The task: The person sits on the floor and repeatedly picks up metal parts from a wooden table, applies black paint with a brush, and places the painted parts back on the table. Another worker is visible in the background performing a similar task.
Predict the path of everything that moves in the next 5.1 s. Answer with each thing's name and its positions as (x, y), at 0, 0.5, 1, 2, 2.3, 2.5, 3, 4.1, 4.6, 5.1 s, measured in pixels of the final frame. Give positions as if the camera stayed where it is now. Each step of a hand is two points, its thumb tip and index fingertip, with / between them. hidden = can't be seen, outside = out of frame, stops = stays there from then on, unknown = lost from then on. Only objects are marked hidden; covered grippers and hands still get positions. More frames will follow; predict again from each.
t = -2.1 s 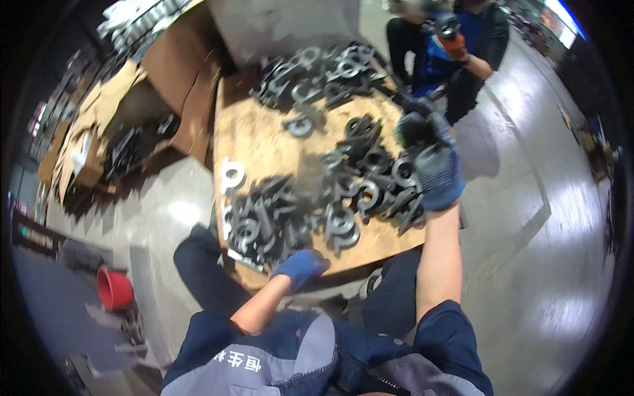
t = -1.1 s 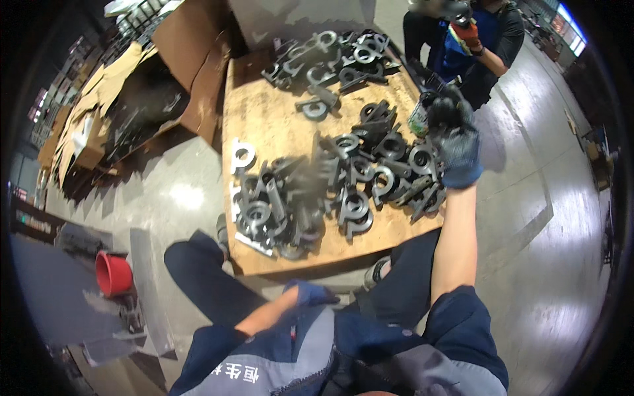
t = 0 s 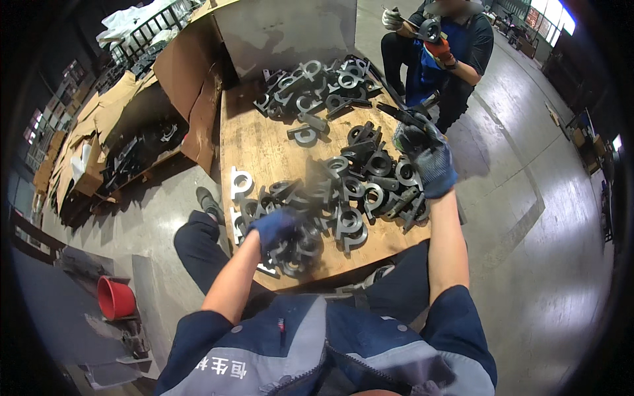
black paint brush with yellow handle tip: (404, 117) (417, 140) (414, 137) (425, 138) (428, 138) (422, 140) (342, 112) (308, 129) (306, 137) (305, 132)
dark gray metal bearing housing: (314, 122) (314, 122) (309, 122) (263, 163) (262, 152) (248, 137) (232, 125) (239, 147) (230, 145) (233, 142)
left hand: (303, 220)/(305, 223) (316, 127)/(318, 135) (308, 122)/(312, 124) (269, 183)/(274, 174) (276, 176)/(281, 172) (262, 165)/(266, 149) (251, 161)/(265, 139) (257, 191)/(257, 166) (245, 183)/(246, 167) (246, 186)/(252, 169)
right hand: (426, 128)/(415, 116) (437, 144)/(428, 137) (435, 141)/(429, 136) (421, 140)/(419, 133) (439, 140)/(439, 140) (432, 134)/(427, 131) (384, 114)/(369, 101) (331, 161)/(332, 121) (332, 131)/(311, 129) (335, 128)/(310, 127)

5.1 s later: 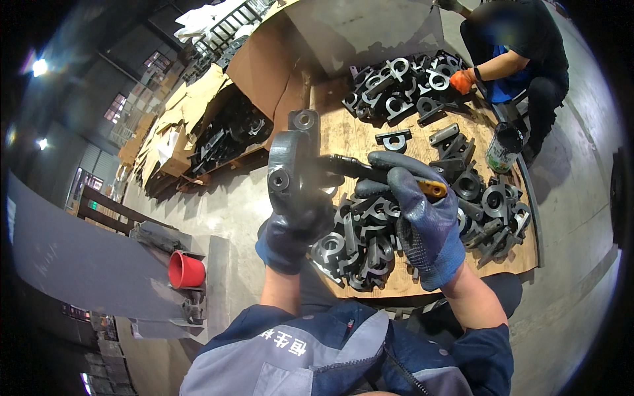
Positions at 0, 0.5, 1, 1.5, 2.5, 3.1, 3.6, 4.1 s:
black paint brush with yellow handle tip: (367, 172) (361, 170) (359, 176) (356, 183) (368, 171) (416, 158) (459, 176) (483, 161)
dark gray metal bearing housing: (294, 171) (292, 166) (292, 165) (296, 166) (307, 162) (305, 176) (314, 182) (366, 175)
left hand: (308, 215)/(321, 193) (304, 209)/(320, 189) (303, 205)/(324, 181) (309, 202)/(330, 178) (324, 201)/(323, 181) (316, 197)/(275, 171) (298, 199)/(296, 187) (359, 190)/(359, 191)
right hand: (399, 174)/(376, 164) (397, 174)/(372, 162) (401, 172)/(375, 164) (398, 176)/(370, 170) (409, 178)/(393, 158) (434, 188)/(436, 156) (466, 203)/(476, 176) (506, 176)/(499, 161)

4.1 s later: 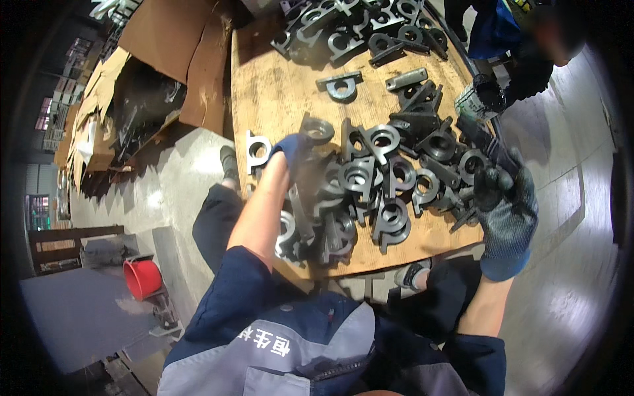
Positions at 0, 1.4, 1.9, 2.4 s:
black paint brush with yellow handle tip: (489, 147) (501, 172) (495, 164) (493, 148)
dark gray metal bearing housing: (315, 132) (331, 145) stops
gray metal bearing housing: (341, 86) (325, 95) (320, 95) (329, 92)
left hand: (307, 150)/(308, 151) (311, 84)/(296, 76) (309, 82)/(310, 88) (321, 99)/(330, 97)
right hand: (519, 176)/(509, 151) (496, 182)/(507, 173) (502, 179)/(506, 163) (527, 176)/(513, 155)

